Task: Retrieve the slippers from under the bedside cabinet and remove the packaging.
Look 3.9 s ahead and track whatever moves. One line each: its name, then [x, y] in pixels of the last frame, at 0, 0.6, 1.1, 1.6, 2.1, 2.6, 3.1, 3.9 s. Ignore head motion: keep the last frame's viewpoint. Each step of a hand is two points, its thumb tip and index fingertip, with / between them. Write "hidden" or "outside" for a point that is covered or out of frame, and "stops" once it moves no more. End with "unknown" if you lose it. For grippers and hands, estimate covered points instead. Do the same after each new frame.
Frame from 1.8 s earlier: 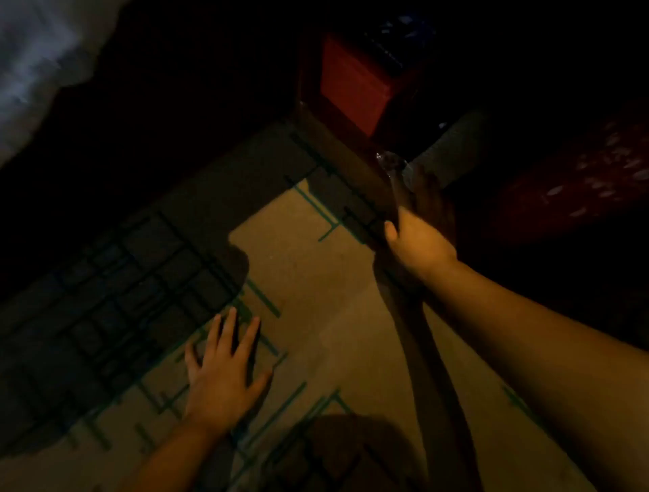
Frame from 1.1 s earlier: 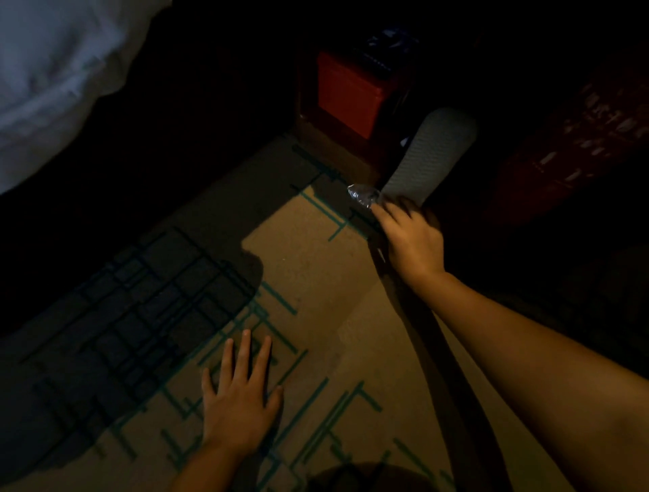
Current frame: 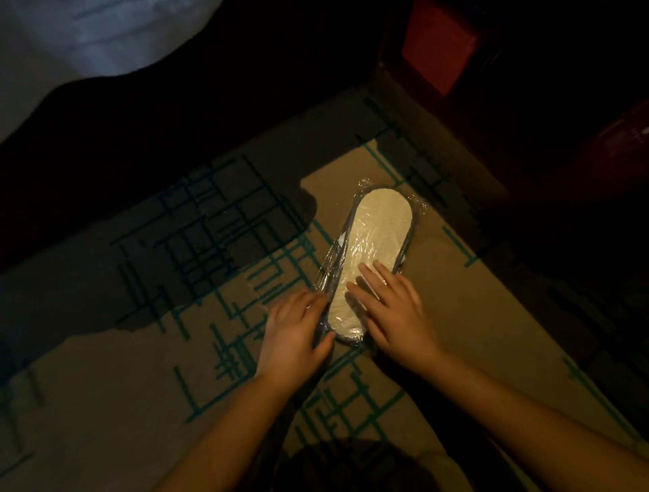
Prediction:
white slipper with grey trim: [372, 260] [372, 256] [370, 259] [375, 258] [378, 268] [354, 295] [352, 298] [352, 283]
clear plastic wrapper: [369, 261] [367, 264] [366, 267] [372, 267] [384, 258] [419, 142] [351, 240] [161, 309]
left hand: [333, 331]/[326, 293] [314, 369]/[320, 363] [337, 344]/[334, 334] [342, 320]/[337, 317] [352, 328]/[351, 323] [318, 376]/[320, 365] [268, 317]/[291, 319] [245, 350]/[220, 319]
right hand: [359, 312]/[349, 280] [357, 300]/[342, 271] [352, 307]/[340, 273] [382, 278]/[408, 238] [382, 268]/[379, 267] [406, 192]/[413, 183] [358, 244]/[355, 231] [329, 362]/[326, 313]

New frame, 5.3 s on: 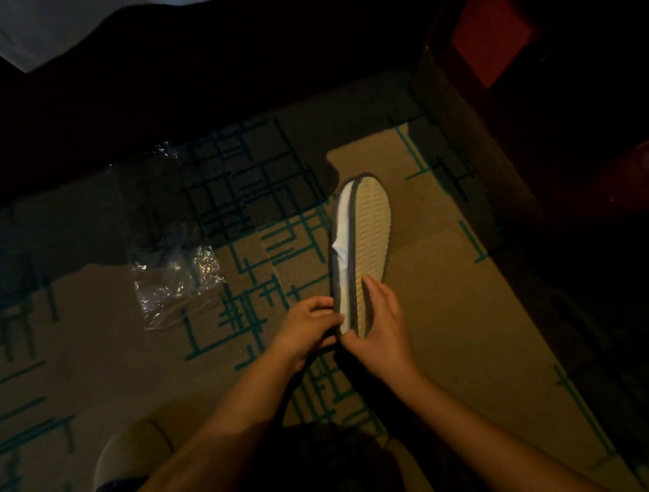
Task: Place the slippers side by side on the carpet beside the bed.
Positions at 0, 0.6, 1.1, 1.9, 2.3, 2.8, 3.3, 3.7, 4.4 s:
white slipper with grey trim: [368, 252] [417, 246] [405, 240] [368, 333] [345, 359] [355, 357] [315, 276] [302, 252] [308, 239]
white slipper with grey trim: [341, 254] [347, 258] [332, 252] [347, 302] [353, 318] [364, 313] [359, 257] [377, 240] [367, 224]
left hand: [343, 317]/[345, 307] [305, 286]/[306, 283] [319, 298]/[312, 287] [307, 309]/[315, 292] [297, 297]/[307, 279] [279, 264]/[283, 264] [311, 302]/[310, 293] [298, 282]/[265, 240] [326, 315]/[321, 265]
right hand: [342, 325]/[363, 273] [430, 277]/[435, 261] [417, 272]/[425, 259] [356, 274]/[329, 246] [353, 297]/[344, 292] [363, 292]/[359, 287] [371, 246]/[373, 245] [385, 244]/[393, 205] [366, 285]/[362, 242]

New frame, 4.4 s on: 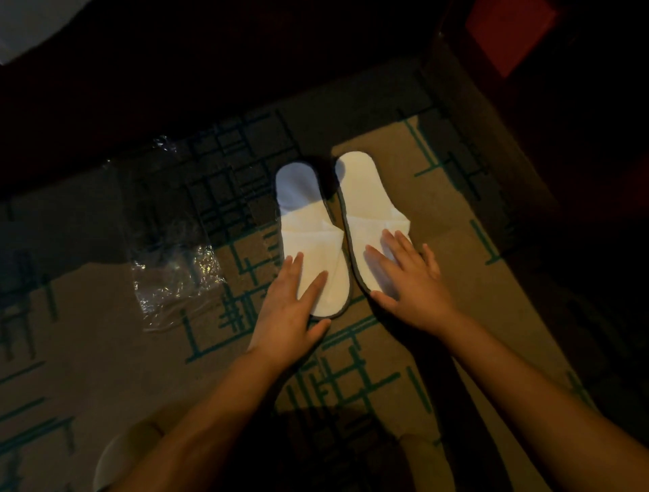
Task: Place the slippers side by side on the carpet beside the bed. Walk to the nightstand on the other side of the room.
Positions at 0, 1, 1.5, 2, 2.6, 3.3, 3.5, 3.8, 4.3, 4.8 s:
white slipper with grey trim: [311, 238] [304, 187] [299, 176] [299, 175] [299, 171] [294, 168] stops
white slipper with grey trim: [373, 223] [360, 162] [352, 148] [350, 146] [347, 144] [352, 138] stops
left hand: [330, 318]/[324, 266] [327, 261]/[320, 224] [327, 242]/[319, 207] [326, 242]/[316, 207] [328, 239]/[316, 205] [187, 299]/[193, 281] unknown
right hand: [372, 287]/[367, 242] [371, 227]/[358, 195] [369, 212]/[355, 181] [370, 212]/[355, 181] [369, 215]/[356, 183] [368, 255]/[370, 218] unknown

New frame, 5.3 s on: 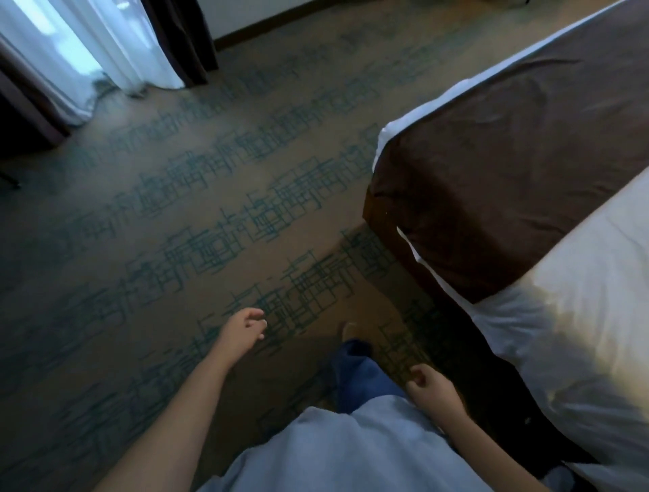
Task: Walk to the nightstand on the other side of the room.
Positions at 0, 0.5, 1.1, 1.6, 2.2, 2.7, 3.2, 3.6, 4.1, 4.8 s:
left hand: [262, 323]/[261, 317] [260, 243]/[261, 243] [242, 100]/[247, 105] [296, 49]/[297, 55] outside outside outside outside outside outside
right hand: [408, 384]/[410, 369] [365, 188]/[366, 179] [346, 119]/[348, 122] [385, 38]/[384, 42] [438, 15]/[439, 23] outside/[492, 1] outside outside outside outside

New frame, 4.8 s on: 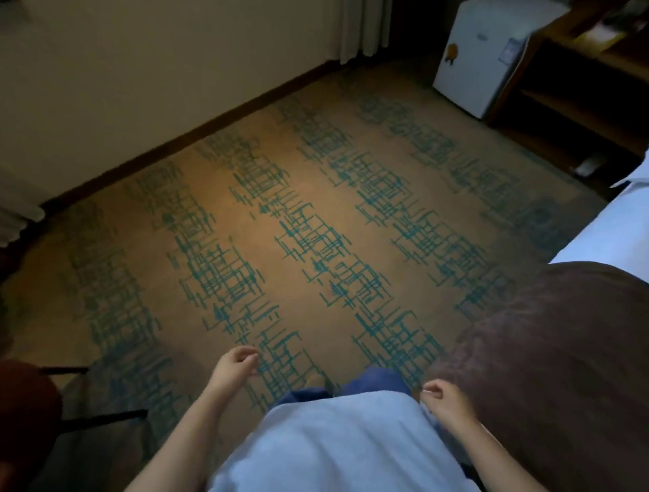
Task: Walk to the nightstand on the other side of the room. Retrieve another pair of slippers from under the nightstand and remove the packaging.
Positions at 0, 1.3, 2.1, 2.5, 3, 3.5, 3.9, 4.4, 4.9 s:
left hand: [254, 357]/[259, 355] [436, 88]/[436, 93] [541, 82]/[545, 82] [567, 71]/[560, 77] [554, 131]/[552, 134] [548, 164]/[548, 164] [537, 178]/[542, 172] stops
right hand: [424, 401]/[421, 397] [520, 147]/[517, 154] [635, 103]/[629, 111] [630, 104]/[624, 111] [593, 155]/[588, 161] [568, 183]/[573, 185] [558, 188]/[570, 181] [571, 179]/[584, 168] [565, 187]/[570, 177]

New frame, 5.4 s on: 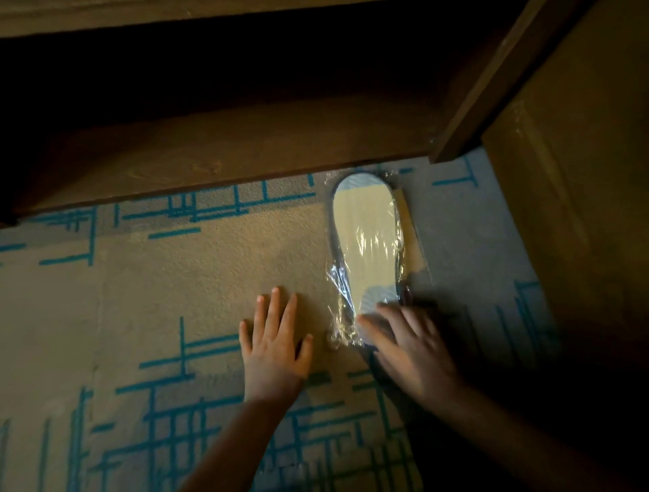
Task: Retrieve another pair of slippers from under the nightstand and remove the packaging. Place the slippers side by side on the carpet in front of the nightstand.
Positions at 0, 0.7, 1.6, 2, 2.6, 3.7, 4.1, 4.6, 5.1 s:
stacked pair of white slippers: [368, 254] [377, 290] [380, 278] [378, 280] [376, 278] [364, 306] [356, 319] [368, 312] [374, 309]
clear plastic wrapper: [366, 258] [373, 293] [375, 286] [373, 286] [377, 289] [400, 152] [344, 183] [154, 304] [154, 304]
left hand: [310, 336]/[291, 291] [331, 366]/[337, 358] [359, 460]/[362, 396] [355, 413]/[360, 390] [362, 368]/[365, 379] [334, 417]/[339, 414] [335, 418]/[337, 408] [348, 407]/[348, 410] [329, 365]/[309, 342]
right hand: [380, 351]/[362, 318] [379, 353]/[357, 316] [375, 354]/[364, 308] [402, 341]/[416, 318] [387, 325]/[388, 323] [404, 218]/[417, 208] [347, 233]/[346, 227] [368, 300]/[370, 286] [387, 339]/[403, 307]

